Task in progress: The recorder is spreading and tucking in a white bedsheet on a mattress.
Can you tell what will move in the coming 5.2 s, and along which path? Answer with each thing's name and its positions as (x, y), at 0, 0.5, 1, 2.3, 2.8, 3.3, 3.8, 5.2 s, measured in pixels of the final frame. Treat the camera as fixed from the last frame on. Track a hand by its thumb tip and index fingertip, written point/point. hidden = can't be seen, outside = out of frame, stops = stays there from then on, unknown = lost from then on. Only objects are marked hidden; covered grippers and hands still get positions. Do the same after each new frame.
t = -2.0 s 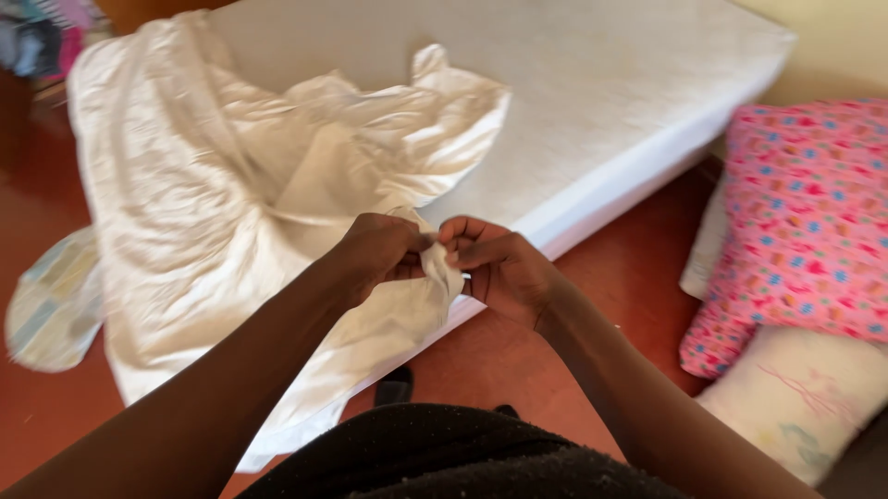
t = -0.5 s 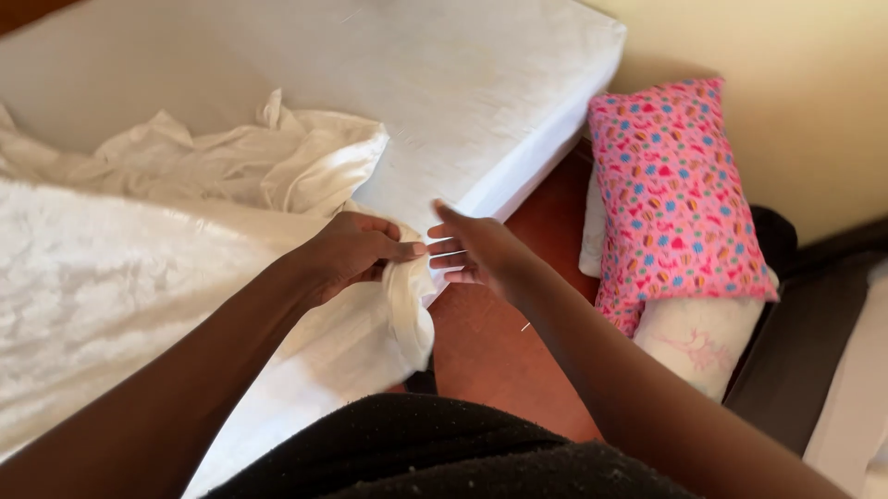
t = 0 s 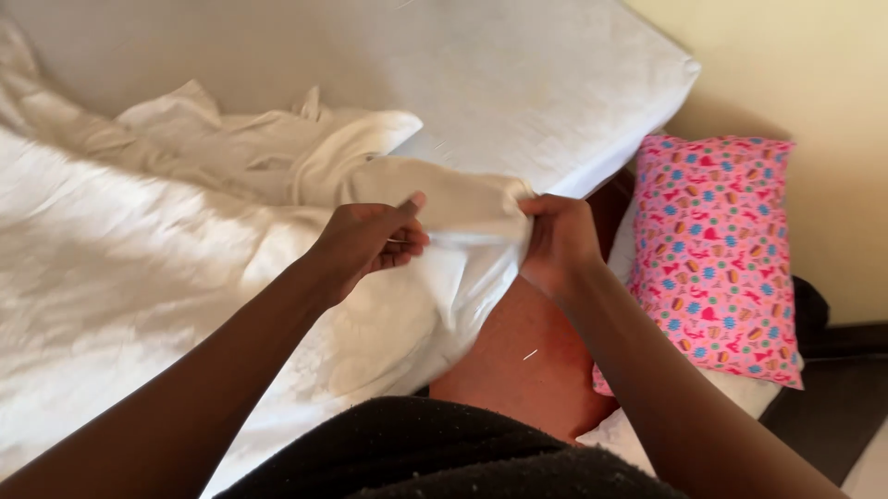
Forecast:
white bedsheet: (208, 256) (359, 190) (362, 178) (559, 49) (589, 96) (556, 74) (562, 58) (549, 41)
left hand: (418, 198)/(414, 235) (564, 165)/(576, 149) (617, 177)/(623, 181) (659, 14)/(628, 25) (612, 101)/(611, 114) (638, 114)/(621, 81) (678, 31)/(669, 25) (609, 31)/(593, 44)
right hand: (521, 199)/(487, 189) (593, 204)/(547, 232) (632, 110)/(619, 89) outside outside outside (737, 24)/(725, 41) outside/(704, 1)

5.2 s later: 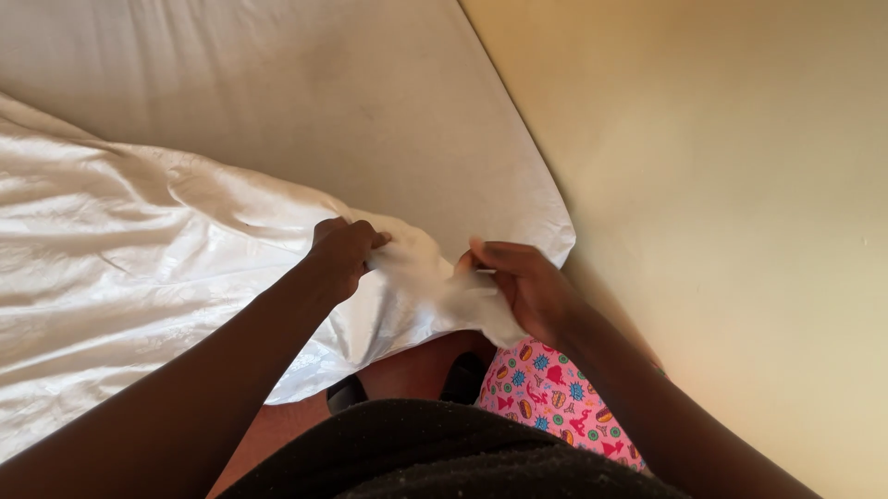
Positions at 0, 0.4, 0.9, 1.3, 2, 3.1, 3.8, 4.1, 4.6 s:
white bedsheet: (180, 263) (30, 305) (62, 287) (142, 238) (247, 182) (168, 262) (255, 252) (56, 179) (56, 179)
left hand: (386, 229)/(378, 233) (361, 294)/(358, 280) (337, 269)/(339, 274) (368, 207)/(372, 230) (420, 92)/(412, 96) (363, 305)/(367, 303) (401, 285)/(409, 285) (384, 284)/(391, 281) (264, 388)/(277, 375)
right hand: (480, 249)/(455, 255) (341, 247)/(362, 281) (456, 193)/(447, 195) (493, 189)/(470, 185) (491, 260)/(489, 261) (462, 305)/(472, 311) (586, 289)/(603, 276) (505, 271)/(506, 259) (402, 277)/(390, 282)

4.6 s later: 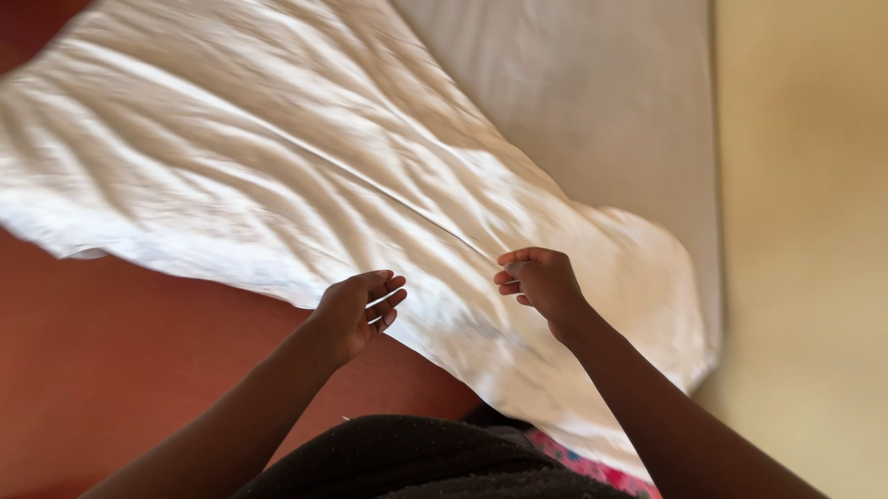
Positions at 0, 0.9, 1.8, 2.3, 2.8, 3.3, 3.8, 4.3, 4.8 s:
left hand: (380, 276)/(391, 276) outside outside outside outside outside outside outside outside
right hand: (512, 268)/(501, 266) outside outside outside outside outside outside outside outside

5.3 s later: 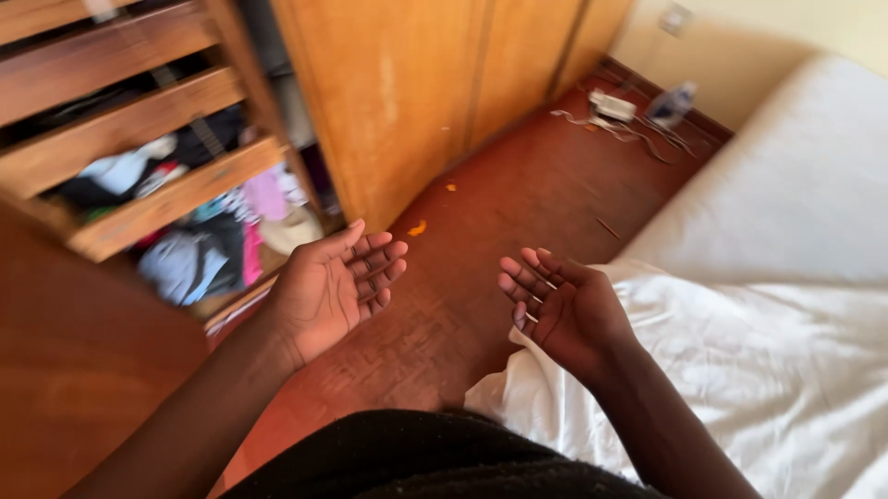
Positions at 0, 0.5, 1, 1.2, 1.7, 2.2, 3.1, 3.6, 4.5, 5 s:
white bedsheet: (770, 395) (770, 395) (770, 395) (770, 395) (770, 395) (770, 395) (802, 379) (789, 364) (852, 318) (867, 296)
left hand: (355, 224)/(384, 240) (485, 60)/(495, 87) outside/(628, 19) outside/(670, 19) outside/(785, 20) outside outside/(872, 160) (832, 193)/(810, 199) (803, 238)/(801, 247) (783, 224)/(760, 240)
right hand: (545, 258)/(528, 256) (610, 151)/(598, 151) (714, 83)/(703, 85) (755, 111)/(743, 116) (820, 116)/(810, 128) (855, 183)/(845, 194) (711, 291)/(690, 289) (690, 277)/(687, 280) (725, 234)/(720, 230) (735, 223)/(735, 227)

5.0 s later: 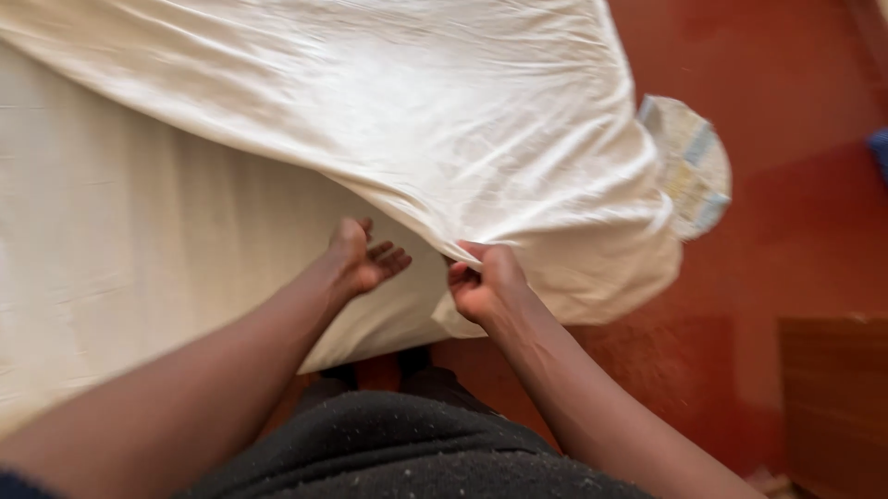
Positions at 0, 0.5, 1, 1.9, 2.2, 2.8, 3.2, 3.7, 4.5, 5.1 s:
white bedsheet: (416, 104) (434, 88) (420, 115) (334, 128) (322, 110) (379, 123) (363, 136) (298, 198) (246, 164) (102, 259)
left hand: (368, 220)/(377, 227) (404, 179)/(415, 179) (279, 249)/(288, 243) (298, 300)/(305, 284) (351, 324)/(379, 333) (344, 235)/(393, 234) (292, 253)/(323, 256) (127, 387)/(135, 333) (218, 334)/(185, 282) outside
right hand: (473, 245)/(460, 244) (498, 247)/(495, 245) (391, 236)/(389, 258) (305, 289)/(306, 298) (315, 273)/(309, 280) (351, 241)/(330, 249) (349, 247)/(345, 262) (29, 330)/(92, 320) (157, 315)/(139, 309) outside

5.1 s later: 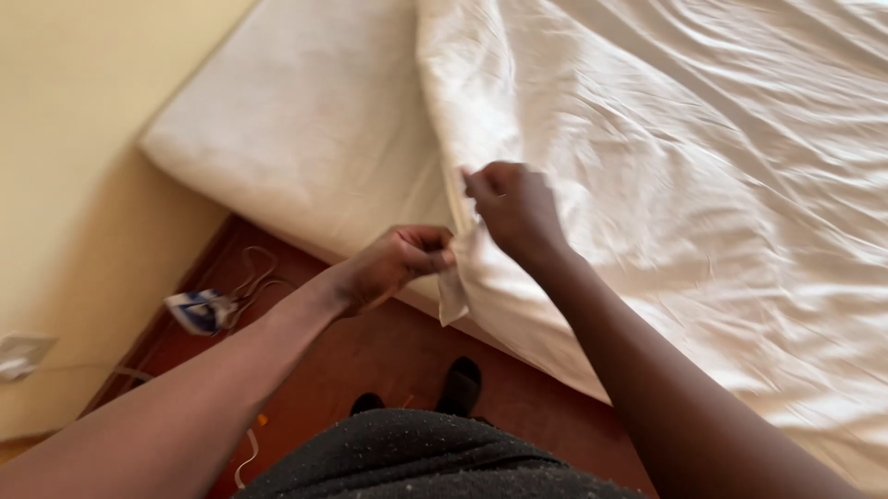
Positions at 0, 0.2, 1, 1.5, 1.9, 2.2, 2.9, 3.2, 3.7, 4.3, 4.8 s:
white bedsheet: (680, 180) (628, 173) (627, 179) (530, 152) (594, 159) (607, 175) (401, 112) (417, 137) (444, 154) (409, 77) (372, 86)
left hand: (446, 249)/(454, 256) (436, 283)/(436, 289) (456, 216)/(484, 223) (317, 218)/(357, 222) (345, 176)/(366, 231) (389, 194)/(395, 197) (180, 221)/(200, 218) (199, 241)/(216, 237) (304, 182)/(334, 185) (264, 156)/(287, 162) (190, 160)/(195, 161)
right hand: (464, 172)/(471, 192) (439, 247)/(449, 234) (501, 226)/(495, 214) (323, 190)/(354, 220) (411, 198)/(404, 203) (452, 206)/(443, 209) (221, 172)/(224, 174) (286, 208)/(297, 207) (255, 170)/(241, 175) (240, 132)/(223, 145) (232, 96)/(256, 135)

